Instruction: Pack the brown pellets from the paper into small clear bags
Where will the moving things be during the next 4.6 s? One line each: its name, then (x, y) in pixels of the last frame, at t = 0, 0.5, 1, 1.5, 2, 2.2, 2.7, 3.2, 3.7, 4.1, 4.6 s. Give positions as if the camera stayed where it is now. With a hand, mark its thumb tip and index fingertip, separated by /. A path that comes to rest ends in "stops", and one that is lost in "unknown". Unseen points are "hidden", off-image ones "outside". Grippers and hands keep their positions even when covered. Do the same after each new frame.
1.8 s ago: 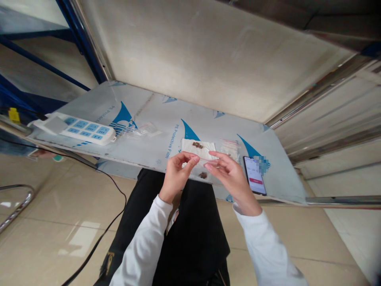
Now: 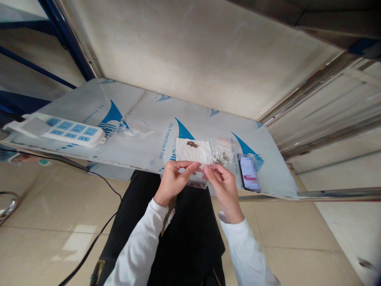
small clear zip bag: (198, 176) (223, 152) (218, 157) (218, 157) (218, 157) hidden hidden hidden hidden hidden hidden
small clear zip bag: (141, 129) (141, 129) (141, 129) (144, 130) (163, 141) (175, 160) (193, 164) (189, 166) (185, 164) (188, 171) (172, 162)
left hand: (199, 164)/(202, 172) (178, 149)/(184, 153) (130, 143)/(138, 148) (118, 147)/(122, 152) (145, 146)/(154, 151) (166, 150)/(168, 148) (184, 161)/(181, 159) (184, 159)/(183, 156) (171, 148)/(176, 157) (193, 181)/(191, 155) (182, 163)/(178, 155)
right hand: (206, 167)/(206, 170) (231, 142)/(233, 143) (180, 133)/(178, 127) (147, 136)/(151, 138) (169, 150)/(166, 149) (187, 160)/(184, 161) (202, 162)/(205, 156) (195, 159)/(198, 158) (200, 157)/(209, 159) (193, 168)/(198, 167) (196, 148)/(190, 147)

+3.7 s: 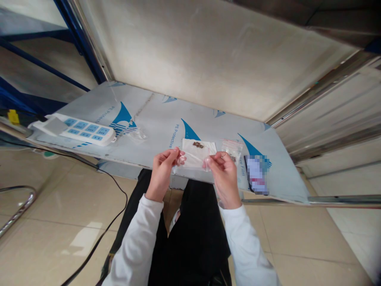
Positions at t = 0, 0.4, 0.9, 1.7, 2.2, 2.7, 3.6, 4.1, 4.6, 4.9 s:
small clear zip bag: (193, 163) (195, 171) (180, 162) (183, 161) (188, 164) (182, 159) (178, 158) (183, 163) (181, 160) (179, 159)
left hand: (179, 148)/(184, 156) (200, 180)/(198, 155) (189, 162)/(185, 154) (190, 164)/(187, 158) (197, 165)/(195, 160) (190, 160)/(186, 154) (187, 159)/(183, 154) (192, 163)/(190, 157) (189, 161)/(186, 154) (188, 160)/(185, 154)
right hand: (208, 157)/(216, 159) (200, 168)/(205, 167) (202, 148)/(196, 147) (203, 146)/(201, 145) (189, 165)/(186, 163) (203, 147)/(199, 147) (200, 149)/(198, 150) (186, 161)/(182, 162) (200, 147)/(199, 144) (198, 147)/(197, 147)

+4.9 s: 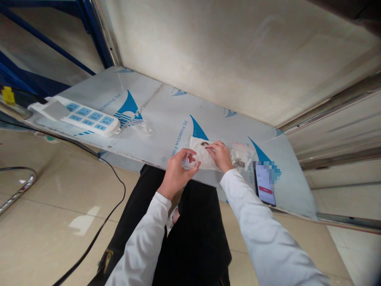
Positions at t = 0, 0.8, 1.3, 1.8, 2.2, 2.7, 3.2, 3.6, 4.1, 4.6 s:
small clear zip bag: (189, 161) (205, 167) (207, 170) (206, 169) (206, 172) (207, 172) (207, 171) (208, 173) (210, 177) (209, 178)
left hand: (198, 163)/(196, 156) (203, 161)/(202, 160) (210, 165)/(208, 167) (209, 164)/(207, 164) (211, 167)/(210, 166) (210, 166)/(208, 166) (212, 167)/(210, 167) (212, 169)/(210, 169) (217, 173)/(215, 173) (219, 177)/(219, 177)
right hand: (208, 148)/(206, 148) (213, 169)/(215, 161) (215, 170)/(213, 168) (219, 170)/(218, 167) (218, 172)/(218, 169) (227, 168)/(224, 168) (215, 170)/(212, 168) (220, 170)/(217, 171) (224, 175)/(224, 178) (221, 176)/(219, 178)

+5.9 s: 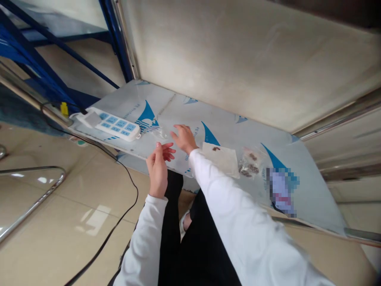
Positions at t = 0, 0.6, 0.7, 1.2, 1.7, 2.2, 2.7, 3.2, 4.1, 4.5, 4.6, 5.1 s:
small clear zip bag: (160, 133) (176, 155) (187, 162) (226, 182) (226, 180) (225, 176) (218, 177) (213, 176) (200, 165) (199, 163) (198, 164) (208, 168)
brown pellets: (216, 149) (216, 149) (216, 149) (216, 149) (216, 149) (216, 149) (216, 149) (216, 149) (217, 149) (217, 150) (216, 149) (210, 164)
left hand: (161, 143)/(174, 146) (168, 145)/(172, 147) (182, 151)/(185, 149) (220, 175)/(219, 169) (225, 169)/(222, 169) (223, 172)/(222, 173) (221, 171)/(218, 176) (221, 194)/(222, 165) (211, 169)/(204, 162) (211, 167)/(204, 161) (211, 168)/(204, 161) (214, 173)/(210, 165)
right hand: (173, 133)/(174, 128) (184, 155)/(179, 142) (197, 165)/(190, 151) (230, 194)/(236, 163) (247, 180)/(240, 175) (237, 171)/(230, 168) (227, 172)/(228, 165) (221, 175)/(217, 179) (218, 149)/(214, 147) (216, 151)/(213, 151) (217, 151)/(213, 150) (209, 170)/(205, 163)

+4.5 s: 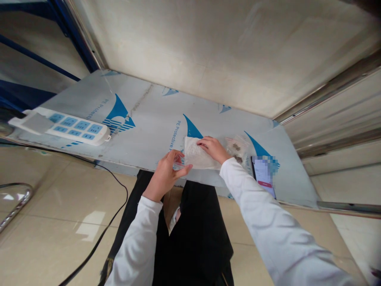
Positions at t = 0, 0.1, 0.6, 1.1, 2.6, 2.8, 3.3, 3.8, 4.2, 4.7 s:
small clear zip bag: (178, 162) (178, 163) (188, 167) (181, 163) (201, 180) (204, 183) (215, 188) (228, 195) (220, 179) (232, 149)
brown pellets: (199, 144) (198, 143) (188, 164) hidden (201, 192) (203, 197) hidden hidden hidden hidden
left hand: (190, 166)/(183, 159) (191, 166)/(183, 159) (195, 172)/(189, 164) (191, 166)/(182, 159) (201, 167)/(200, 169) (203, 170)/(203, 171) (218, 179)/(216, 179) (236, 188)/(229, 188) (218, 169)/(220, 171) (190, 153)/(191, 152)
right hand: (199, 145)/(195, 146) (199, 145)/(195, 144) (186, 170)/(182, 163) (212, 150)/(211, 150) (210, 173)/(208, 162) (210, 175)/(210, 178) (222, 181)/(218, 185) (240, 189)/(230, 195) (231, 171)/(222, 171) (233, 146)/(240, 142)

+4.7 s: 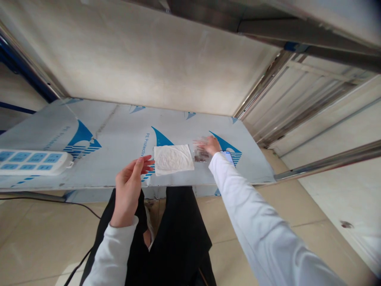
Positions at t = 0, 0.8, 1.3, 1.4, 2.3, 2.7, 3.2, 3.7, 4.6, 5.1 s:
bunch of clear bags with pellets: (201, 153) (210, 130) (121, 147) (117, 152) stops
small clear bag with pellets: hidden hidden hidden hidden hidden (114, 149) (161, 195) (151, 208) (156, 224) (168, 207)
left hand: (144, 158)/(150, 158) (137, 158)/(145, 160) (70, 168)/(88, 165) (61, 177)/(80, 173) (127, 150)/(122, 145) (119, 146)/(119, 143) (159, 202)/(163, 188) (155, 210)/(158, 211) (164, 205)/(159, 213) (160, 209)/(155, 218)
right hand: (200, 145)/(205, 141) (210, 127)/(215, 126) (122, 139)/(133, 134) (119, 145)/(131, 137) (116, 248)/(117, 229) (140, 223)/(141, 213) (167, 195)/(162, 191) (158, 216)/(148, 207) (165, 207)/(161, 213) (175, 199)/(173, 202)

